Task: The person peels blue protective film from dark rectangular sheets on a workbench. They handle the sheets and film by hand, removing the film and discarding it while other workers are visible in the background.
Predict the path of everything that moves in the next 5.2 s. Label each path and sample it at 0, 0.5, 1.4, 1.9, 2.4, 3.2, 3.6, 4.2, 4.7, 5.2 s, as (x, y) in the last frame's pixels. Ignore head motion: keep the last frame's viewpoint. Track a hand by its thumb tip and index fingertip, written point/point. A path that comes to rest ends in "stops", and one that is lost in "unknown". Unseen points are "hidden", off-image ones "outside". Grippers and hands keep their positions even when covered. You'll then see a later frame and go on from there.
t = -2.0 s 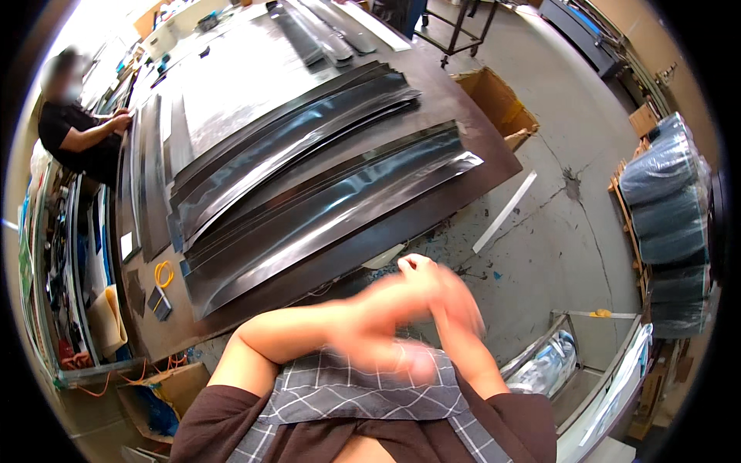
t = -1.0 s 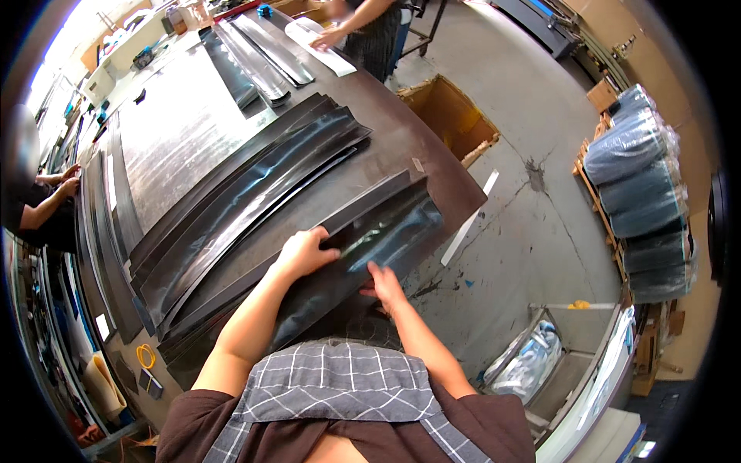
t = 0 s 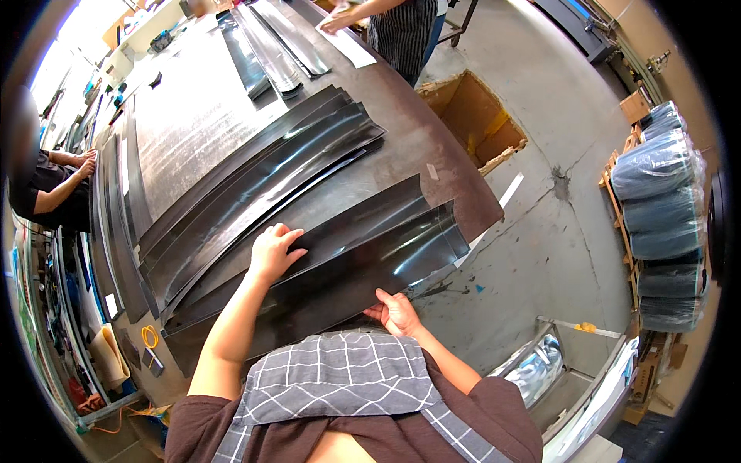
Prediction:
bunch of long glossy dark sheets: (324, 284) (319, 273) (299, 211) (257, 174) stops
second bunch of long glossy dark sheets: hidden hidden (321, 272) (321, 272) (310, 271) (308, 284) (308, 284) (309, 285) (309, 290) (311, 292)
blue protective film: hidden hidden (325, 273) (325, 273) (325, 273) (325, 273) (325, 273) (339, 276) (339, 281) (339, 286)
small piece of clear tape: (432, 171) (432, 171) (432, 171) (432, 171) (428, 168) (408, 211) (404, 216) (416, 226) (405, 216) (410, 236)
left hand: (303, 253)/(301, 231) (298, 251)/(308, 237) (229, 235)/(222, 227) (324, 257)/(324, 226) (354, 285)/(352, 279) (408, 256)/(407, 231) (409, 257)/(408, 233) (412, 257)/(412, 243) (396, 255)/(406, 235) (396, 259)/(408, 240)
right hand: (378, 290)/(368, 290) (373, 288)/(365, 288) (335, 211)/(328, 218) (416, 175)/(424, 178) (435, 173)/(439, 170) (415, 213)/(413, 209) (414, 221)/(415, 221) (418, 216)/(415, 221) (412, 219)/(411, 214) (415, 233)/(415, 230)

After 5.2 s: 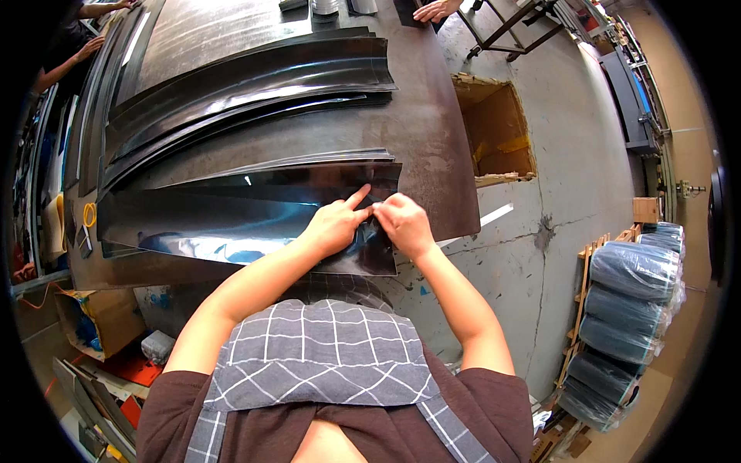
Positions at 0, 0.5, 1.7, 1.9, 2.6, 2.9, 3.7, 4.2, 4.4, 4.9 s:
second bunch of long glossy dark sheets: (249, 222) (252, 227) (251, 224) (251, 224) (254, 229) stops
blue protective film: (269, 226) (300, 229) (285, 222) (286, 223) (296, 221) (298, 221) (294, 233) (300, 234) stops
small piece of clear tape: (373, 207) (383, 197) (377, 201) (384, 188) (383, 203) (387, 189) (377, 205) (383, 197) (384, 193) (378, 205)
left hand: (349, 225)/(370, 211) (367, 210)/(361, 202) (350, 222)/(373, 207) (349, 223)/(372, 207) (350, 212)/(364, 205) (347, 217)/(370, 202) (348, 231)/(370, 210) stops
right hand: (380, 207)/(381, 203) (391, 187)/(390, 193) (383, 208)/(384, 209) (387, 203)/(388, 203) (390, 201)/(389, 203) (392, 191)/(395, 191) (384, 207)/(389, 212) (389, 205)/(391, 204) (391, 201)/(392, 200) (386, 210)/(389, 207)

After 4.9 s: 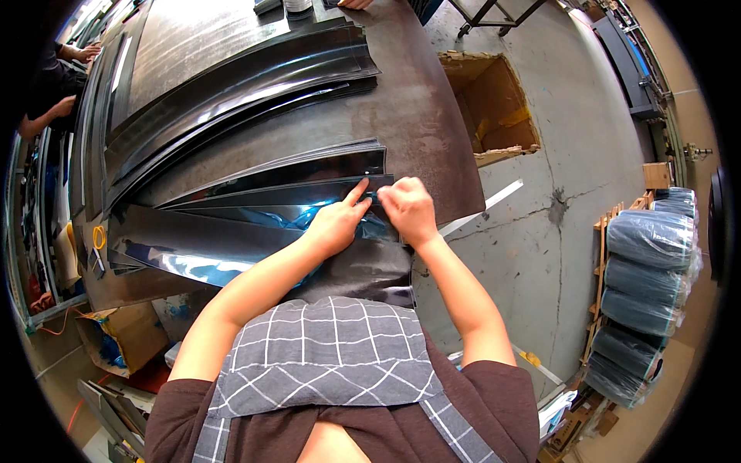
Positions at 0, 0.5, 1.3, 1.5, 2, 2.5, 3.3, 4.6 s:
second bunch of long glossy dark sheets: (257, 236) (256, 235) (256, 235) (256, 236) (254, 236) (255, 237) (265, 215) (176, 228)
blue protective film: (292, 225) (316, 216) (294, 219) (294, 219) (289, 222) (291, 221) (314, 203) (88, 261)
small piece of clear tape: (375, 193) (373, 188) (383, 176) (383, 176) (380, 181) (372, 195) (429, 143) (429, 143)
left hand: (345, 225)/(366, 203) (327, 183)/(325, 173) (345, 229)/(369, 197) (345, 229)/(368, 197) (349, 214)/(366, 202) (349, 213)/(364, 202) (319, 155)/(317, 151) (50, 298)/(50, 294)
right hand: (383, 197)/(385, 194) (380, 188)/(380, 189) (388, 174)/(389, 175) (388, 174)/(390, 175) (386, 182)/(389, 182) (384, 193)/(385, 191) (324, 210)/(337, 153) (264, 214)/(291, 158)

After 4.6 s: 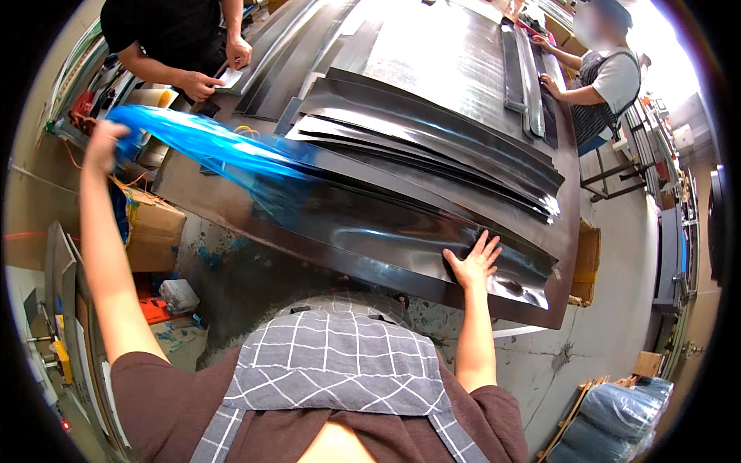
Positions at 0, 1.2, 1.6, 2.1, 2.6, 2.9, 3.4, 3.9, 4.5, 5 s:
second bunch of long glossy dark sheets: (388, 231) (388, 231) (388, 231) (388, 231) (388, 231) (388, 231) (427, 245) (414, 261) (449, 160) (447, 156)
blue protective film: (214, 148) (258, 292) (193, 294) (41, 244) hidden hidden hidden hidden hidden hidden
left hand: (129, 130)/(132, 127) (253, 304)/(260, 289) (197, 309)/(186, 295) (68, 252)/(62, 244) outside (457, 324)/(488, 315) (469, 229)/(475, 220) (453, 258)/(461, 253) (502, 150)/(509, 138) (437, 201)/(447, 183)
right hand: (446, 256)/(491, 233) (275, 294)/(254, 273) (203, 308)/(189, 295) (234, 285)/(238, 266) (370, 304)/(376, 297) (476, 284)/(454, 288) (474, 283)/(460, 282) (464, 299)/(455, 295) (513, 198)/(501, 193) (505, 238)/(515, 231)

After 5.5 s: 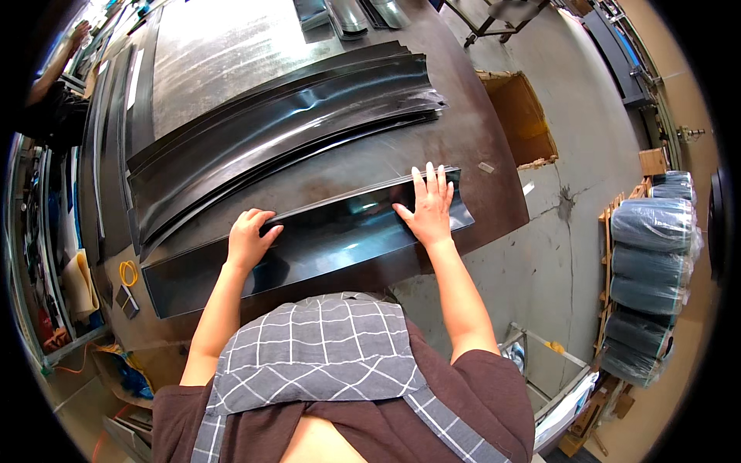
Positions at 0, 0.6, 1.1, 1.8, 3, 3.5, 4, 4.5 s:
second bunch of long glossy dark sheets: (278, 133) (278, 133) (269, 152) (277, 171) (284, 134) stops
clear glass jar: hidden hidden hidden hidden (120, 106) (121, 108) (451, 318) (519, 320)
left hand: (278, 230)/(272, 216) (231, 148)/(208, 119) (232, 146)/(219, 116) (224, 161)/(222, 157) (150, 117)/(108, 134) (147, 102)/(100, 101) (445, 327)/(469, 295) (510, 337)/(524, 313)
right hand: (398, 206)/(417, 170) (336, 115)/(341, 98) (323, 110)/(317, 88) (328, 125)/(312, 105) (267, 142)/(262, 96) (323, 253)/(338, 218) (401, 366)/(407, 361) (482, 377)/(482, 373)

